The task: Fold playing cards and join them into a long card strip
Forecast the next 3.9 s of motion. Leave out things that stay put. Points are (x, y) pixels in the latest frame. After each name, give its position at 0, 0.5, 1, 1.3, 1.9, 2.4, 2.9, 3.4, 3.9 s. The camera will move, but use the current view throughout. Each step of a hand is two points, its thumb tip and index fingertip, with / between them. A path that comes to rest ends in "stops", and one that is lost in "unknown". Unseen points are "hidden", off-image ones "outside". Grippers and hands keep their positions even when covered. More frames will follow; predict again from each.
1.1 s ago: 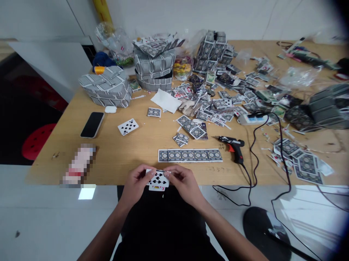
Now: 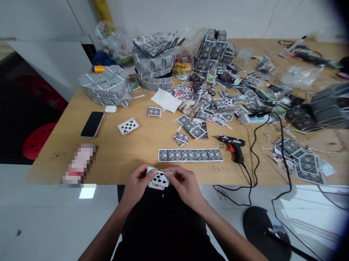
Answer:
red king playing card: (157, 185) (163, 193) (167, 194) (167, 196) (163, 191) (158, 190) (156, 193) (154, 191) (150, 184)
nine of spades playing card: (158, 177) (162, 185) (164, 186) (164, 187) (163, 180) (161, 180) (161, 183) (154, 181) (150, 176)
left hand: (157, 170)/(156, 174) (153, 178)/(154, 183) (155, 180)/(158, 179) (153, 180)/(156, 181) (144, 170)/(146, 166) (156, 172)/(157, 178) (158, 174)/(158, 180) (151, 172)/(151, 176) (147, 168)/(148, 172)
right hand: (165, 173)/(164, 173) (166, 178)/(162, 179) (169, 179)/(165, 182) (169, 179)/(165, 181) (170, 174)/(168, 173) (168, 176)/(166, 169) (165, 177)/(163, 176) (157, 172)/(151, 173) (152, 168)/(147, 170)

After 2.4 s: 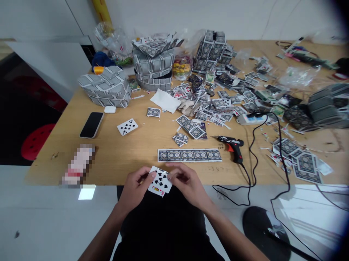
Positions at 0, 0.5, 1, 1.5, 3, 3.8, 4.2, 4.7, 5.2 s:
red king playing card: (157, 190) (155, 194) (153, 191) (149, 185) (150, 182) (149, 183) hidden hidden hidden
nine of spades playing card: (160, 180) (160, 183) (153, 181) (149, 176) (147, 173) stops
left hand: (155, 173)/(156, 178) (157, 175)/(157, 181) (150, 173)/(150, 176) (147, 168)/(148, 172) (147, 187)/(149, 174) (146, 185)/(148, 183) (146, 182)/(149, 182) (147, 178)/(147, 179) (146, 177)/(147, 180)
right hand: (167, 176)/(165, 169) (164, 177)/(163, 176) (156, 173)/(151, 174) (152, 168)/(146, 170) (150, 186)/(148, 173) (152, 186)/(151, 182) (152, 184)/(150, 182) (152, 181)/(150, 180) (152, 176)/(150, 177)

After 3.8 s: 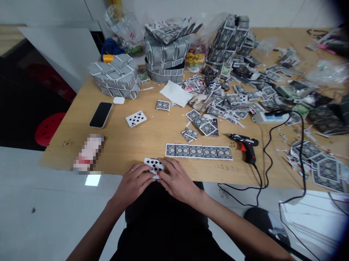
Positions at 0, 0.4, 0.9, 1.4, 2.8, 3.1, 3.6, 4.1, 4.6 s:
left hand: (153, 177)/(155, 176) (153, 175)/(156, 175) (154, 171)/(154, 172) (153, 170)/(154, 173) (161, 190)/(160, 171) (160, 189)/(160, 170) (159, 186)/(160, 172) (152, 182)/(159, 173) (147, 181)/(159, 176)
right hand: (159, 179)/(158, 175) (159, 177)/(157, 175) (159, 174)/(157, 173) (160, 170)/(157, 170) (159, 168)/(158, 169) (159, 168)/(158, 169) (162, 170)/(156, 167) (164, 182)/(156, 170) (166, 177)/(156, 170)

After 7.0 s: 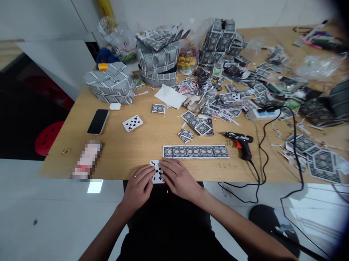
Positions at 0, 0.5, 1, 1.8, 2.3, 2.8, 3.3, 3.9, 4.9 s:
left hand: (150, 177)/(159, 171) (151, 177)/(156, 175) (152, 182)/(157, 176) (154, 182)/(157, 178) (154, 182)/(157, 177) (154, 181)/(156, 181) (153, 180)/(157, 176) (150, 179)/(157, 175) (151, 181)/(153, 181)
right hand: (163, 176)/(156, 166) (163, 175)/(157, 168) (163, 176)/(157, 169) (164, 179)/(159, 177) (164, 185)/(157, 180) (164, 184)/(158, 180) (163, 175)/(156, 168) (162, 175)/(156, 169) (166, 184)/(159, 178)

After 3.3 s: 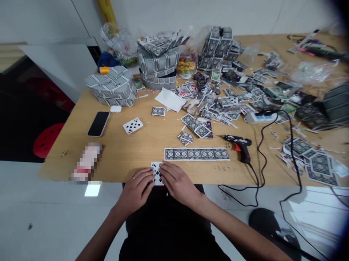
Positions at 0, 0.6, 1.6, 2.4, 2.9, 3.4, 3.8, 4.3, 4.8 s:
left hand: (153, 183)/(156, 178) (150, 181)/(157, 178) (150, 183)/(153, 183) (151, 184)/(154, 185) (152, 184)/(154, 184) (151, 182)/(154, 183) (153, 182)/(153, 183) (154, 180)/(155, 179) (154, 177)/(156, 179)
right hand: (162, 177)/(156, 170) (162, 178)/(156, 172) (165, 187)/(159, 180) (163, 186)/(159, 184) (162, 186)/(158, 183) (163, 185)/(158, 183) (163, 182)/(159, 182) (163, 181)/(159, 182) (162, 178)/(160, 181)

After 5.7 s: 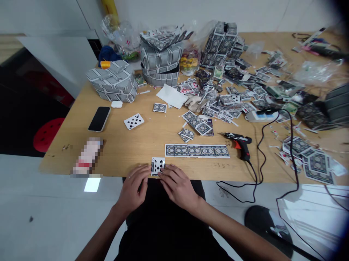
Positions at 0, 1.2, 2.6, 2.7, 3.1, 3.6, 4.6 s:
black power plug with cord: (269, 111) (269, 111) hidden hidden hidden (276, 109) (314, 96)
left hand: (145, 178)/(153, 170) (158, 179)/(159, 180) (156, 175)/(159, 174) stops
right hand: (163, 181)/(155, 173) (187, 167)/(182, 162) unknown

